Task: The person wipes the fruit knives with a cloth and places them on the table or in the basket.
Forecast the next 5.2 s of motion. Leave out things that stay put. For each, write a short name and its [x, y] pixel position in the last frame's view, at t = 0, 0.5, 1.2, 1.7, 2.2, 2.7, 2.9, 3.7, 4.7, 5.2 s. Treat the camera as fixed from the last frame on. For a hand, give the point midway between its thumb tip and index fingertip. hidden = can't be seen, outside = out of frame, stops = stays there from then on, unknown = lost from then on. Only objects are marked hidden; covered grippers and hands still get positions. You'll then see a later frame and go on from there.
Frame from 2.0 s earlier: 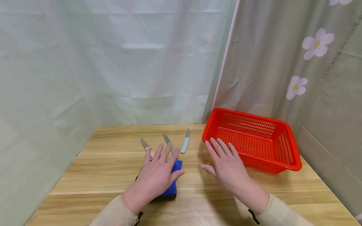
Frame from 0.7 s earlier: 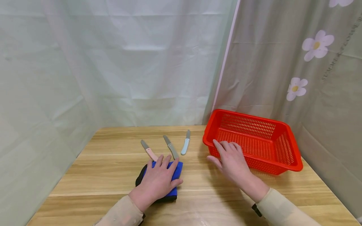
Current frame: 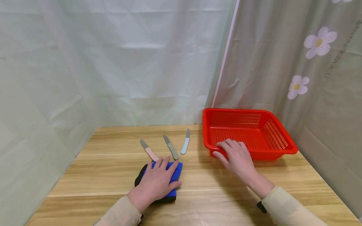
blue and black cloth: [161, 181] [160, 181] [158, 183] [155, 176] [155, 166] [154, 163] [155, 163] stops
light blue fruit knife: [186, 143] [186, 143] [186, 143] [186, 143] [186, 143] [186, 143] [186, 143] [186, 142] [189, 153] [190, 154]
left hand: [174, 173] [173, 173] [170, 176] [165, 169] [166, 157] [165, 154] stops
right hand: [209, 151] [211, 151] [211, 150] [204, 149] [189, 159] [181, 161] [180, 160] [175, 156] [181, 171] [182, 158]

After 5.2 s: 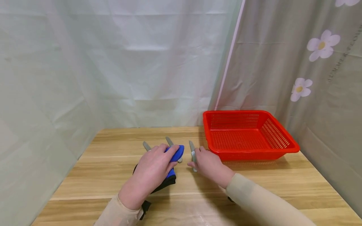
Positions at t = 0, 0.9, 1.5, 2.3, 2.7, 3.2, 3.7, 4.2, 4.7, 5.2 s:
blue and black cloth: [162, 166] [161, 166] [161, 164] [164, 160] [169, 161] [171, 164] [170, 163] [166, 162] [160, 159] [156, 157]
light blue fruit knife: [193, 156] [192, 155] [193, 158] [198, 150] [198, 150] [199, 151] [199, 151] [198, 150] stops
left hand: [172, 156] [171, 155] [171, 153] [176, 149] [180, 150] [183, 155] [183, 155] [179, 154] [173, 150] [169, 147]
right hand: [186, 160] [192, 159] [193, 164] [197, 154] [195, 154] [196, 154] [196, 154] [196, 154] stops

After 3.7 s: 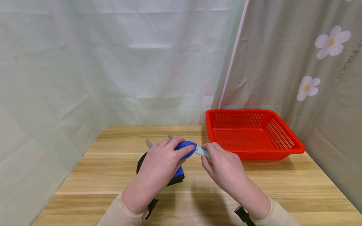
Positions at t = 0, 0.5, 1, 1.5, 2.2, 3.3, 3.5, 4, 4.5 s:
blue and black cloth: [171, 163] [167, 161] [161, 158] [157, 156] [162, 156] [171, 163] [170, 162] [166, 160] [162, 157]
left hand: [184, 155] [180, 153] [174, 150] [170, 146] [175, 147] [184, 154] [183, 153] [179, 150] [174, 146]

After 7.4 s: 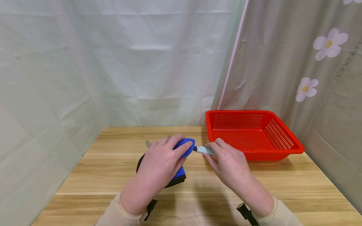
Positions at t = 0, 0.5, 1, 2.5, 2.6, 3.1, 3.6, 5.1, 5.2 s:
blue and black cloth: [171, 162] [174, 166] [173, 165] [162, 158] [162, 157] [158, 155] [172, 163] [170, 162] [169, 162]
left hand: [184, 152] [189, 156] [188, 156] [175, 146] [173, 146] [169, 143] [184, 152] stops

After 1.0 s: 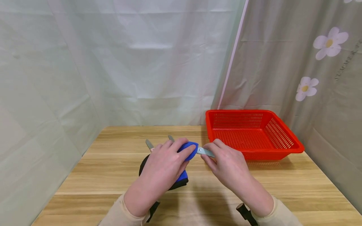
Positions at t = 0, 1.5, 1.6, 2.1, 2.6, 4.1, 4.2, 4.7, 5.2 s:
blue and black cloth: [173, 165] [162, 157] [162, 157] [158, 155] [171, 162] [170, 162] [168, 161] [165, 159] [161, 156]
left hand: [187, 156] [174, 146] [173, 145] [169, 142] [184, 152] [183, 151] [182, 151] [178, 149] [173, 145]

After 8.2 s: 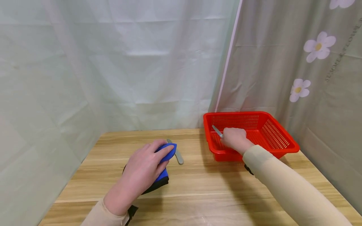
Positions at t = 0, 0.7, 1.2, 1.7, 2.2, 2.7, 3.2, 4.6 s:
blue and black cloth: [154, 166] [153, 168] [153, 169] [152, 168] [148, 168] [144, 168] [140, 170] [135, 173]
light blue fruit knife: [222, 136] [217, 140] [218, 143] stops
left hand: [166, 155] [164, 157] [164, 157] [163, 157] [161, 157] [155, 156] [150, 158] [146, 160]
right hand: [220, 144] [214, 150] unknown

